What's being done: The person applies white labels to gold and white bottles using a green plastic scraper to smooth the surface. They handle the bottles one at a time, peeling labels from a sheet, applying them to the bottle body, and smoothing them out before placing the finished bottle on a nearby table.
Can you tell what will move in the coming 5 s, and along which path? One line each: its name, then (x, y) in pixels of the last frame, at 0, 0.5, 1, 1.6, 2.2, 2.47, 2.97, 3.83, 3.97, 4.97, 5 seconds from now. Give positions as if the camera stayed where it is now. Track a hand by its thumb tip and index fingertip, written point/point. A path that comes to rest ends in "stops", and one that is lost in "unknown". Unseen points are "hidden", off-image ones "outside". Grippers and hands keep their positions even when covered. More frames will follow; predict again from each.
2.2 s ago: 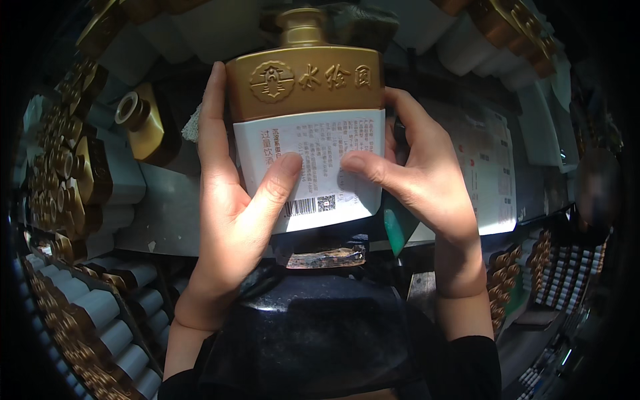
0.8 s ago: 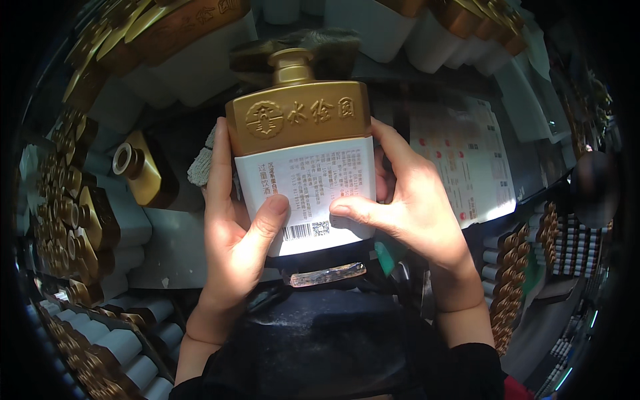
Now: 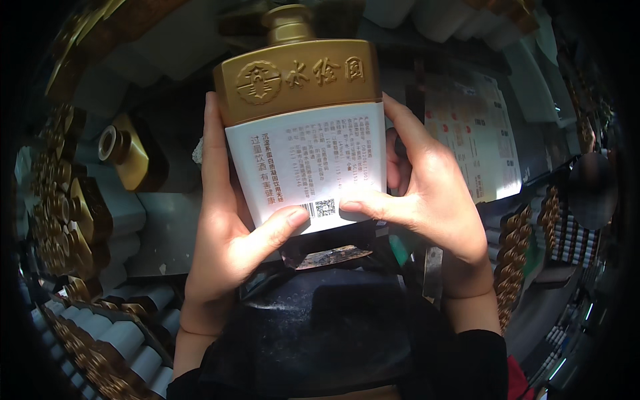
green plastic scraper: (399, 250) (395, 224) (403, 234) (400, 235) (408, 231) (403, 224) (403, 216) (462, 128) (380, 171) (384, 73) (369, 117)
thin metal strip tool: hidden hidden hidden hidden hidden hidden hidden hidden (530, 91) (550, 85) (503, 117)
left hand: (305, 209)/(218, 97) (280, 140)/(211, 76) (259, 144)/(213, 81) (305, 219)/(225, 95) (284, 184)/(210, 97) (270, 142)/(205, 72) (252, 138)/(209, 72) (311, 216)/(227, 90) (314, 214)/(228, 91) (283, 192)/(218, 98) (279, 186)/(217, 97)
right hand: (345, 205)/(366, 99) (344, 147)/(367, 86) (349, 163)/(372, 88) (347, 177)/(368, 86) (350, 164)/(369, 89) (354, 143)/(371, 84) (355, 133)/(372, 81) (456, 122)/(466, 72) (378, 180)/(392, 123) (393, 120)/(398, 102) (400, 126)/(405, 118)

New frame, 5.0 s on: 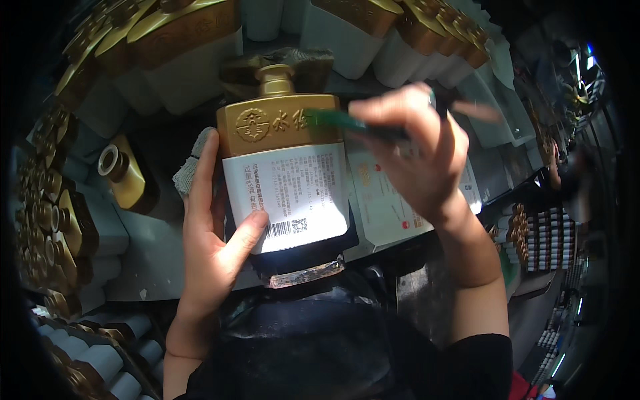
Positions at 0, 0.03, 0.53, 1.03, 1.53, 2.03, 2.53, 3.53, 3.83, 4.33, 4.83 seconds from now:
gold and white bottle: (285, 167) (280, 167) (279, 173) (279, 173) (279, 173) (279, 173) (279, 173) (274, 146) (280, 147) (294, 149) (294, 149)
green plastic scraper: (340, 121) (329, 154) (233, 277) (297, 86) (291, 115) (286, 148) (336, 284) (394, 108) (377, 277) (455, 228) (451, 242)
thin metal strip tool: (470, 109) (431, 142) (221, 323) (243, 106) (319, 109) (392, 121) (409, 271) hidden hidden hidden (465, 204)
left hand: (264, 215)/(212, 137) (260, 211)/(211, 136) (181, 220)/(172, 179) (173, 179)/(169, 155) (151, 189)/(168, 157) (185, 212)/(190, 170) (235, 236)/(205, 179) (290, 221)/(312, 156) (273, 213)/(219, 137) (167, 190)/(152, 158) (140, 165)/(128, 137)
right hand: (348, 156)/(350, 141) (353, 160)/(355, 153) (239, 284)/(246, 275) (283, 127)/(308, 127) (210, 213)/(220, 222) (316, 153)/(301, 138) (361, 284)/(349, 281) (349, 42)/(338, 35) (340, 239)/(343, 178) (467, 204)/(453, 193) (450, 216)/(448, 208)

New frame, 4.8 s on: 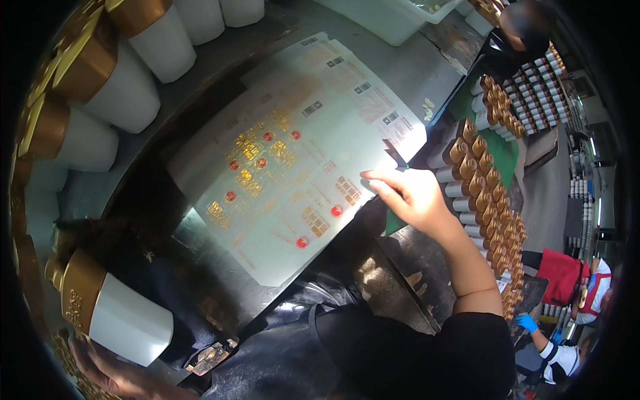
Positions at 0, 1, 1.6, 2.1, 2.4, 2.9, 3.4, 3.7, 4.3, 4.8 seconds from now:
green plastic scraper: (394, 222) (408, 174) (409, 172) (411, 223) (449, 257) (392, 308) (431, 7) (406, 14) (434, 1) (437, 107)
thin metal strip tool: (396, 155) (400, 194) (403, 195) (431, 176) (457, 286) (374, 159) outside outside hidden hidden
label with red logo: (340, 195) (365, 176) (366, 178) (372, 184) (330, 233) (259, 283) outside outside outside (384, 50)
left hand: (84, 354)/(70, 338) (122, 388)/(98, 370) (347, 228)/(354, 190) (369, 231)/(358, 197) (327, 246)/(347, 229) (269, 318)/(282, 287) (69, 351)/(48, 322) unknown
right hand: (378, 185)/(371, 175) (380, 189)/(372, 177) (389, 187)/(376, 181) (393, 191)/(393, 179) (387, 291)/(389, 264) (316, 286)/(309, 270) outside (398, 2)/(406, 2) outside (406, 23)/(415, 19)

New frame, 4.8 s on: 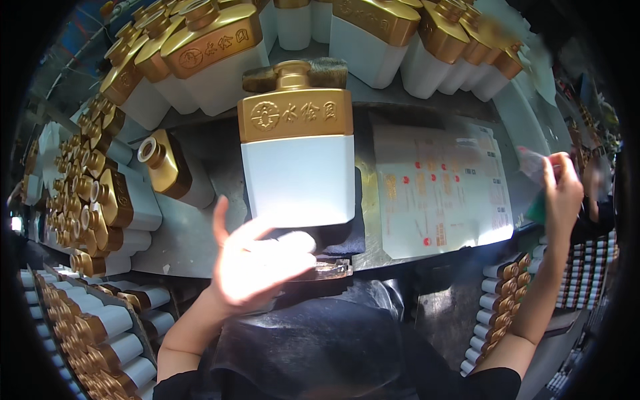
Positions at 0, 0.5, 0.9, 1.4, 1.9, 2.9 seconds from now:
gold and white bottle: (297, 152) (301, 153) (308, 153) (309, 158) (306, 154) (301, 148)
green plastic scraper: (538, 208) (372, 241) (373, 236) (358, 242) (360, 246) (319, 322)
label with red logo: (532, 165) (319, 180) (305, 185) (302, 185) (305, 182) (303, 177)
left hand: (287, 263)/(309, 256) (260, 208)/(244, 125) (279, 174)/(238, 112) (282, 177)/(241, 111) (279, 193)/(295, 156) (276, 188)/(295, 150)
right hand: (547, 159)/(551, 159) (334, 157)/(344, 165) (350, 162)/(375, 126) (328, 184)/(362, 122) (329, 195)/(359, 126) (315, 271)/(306, 244)

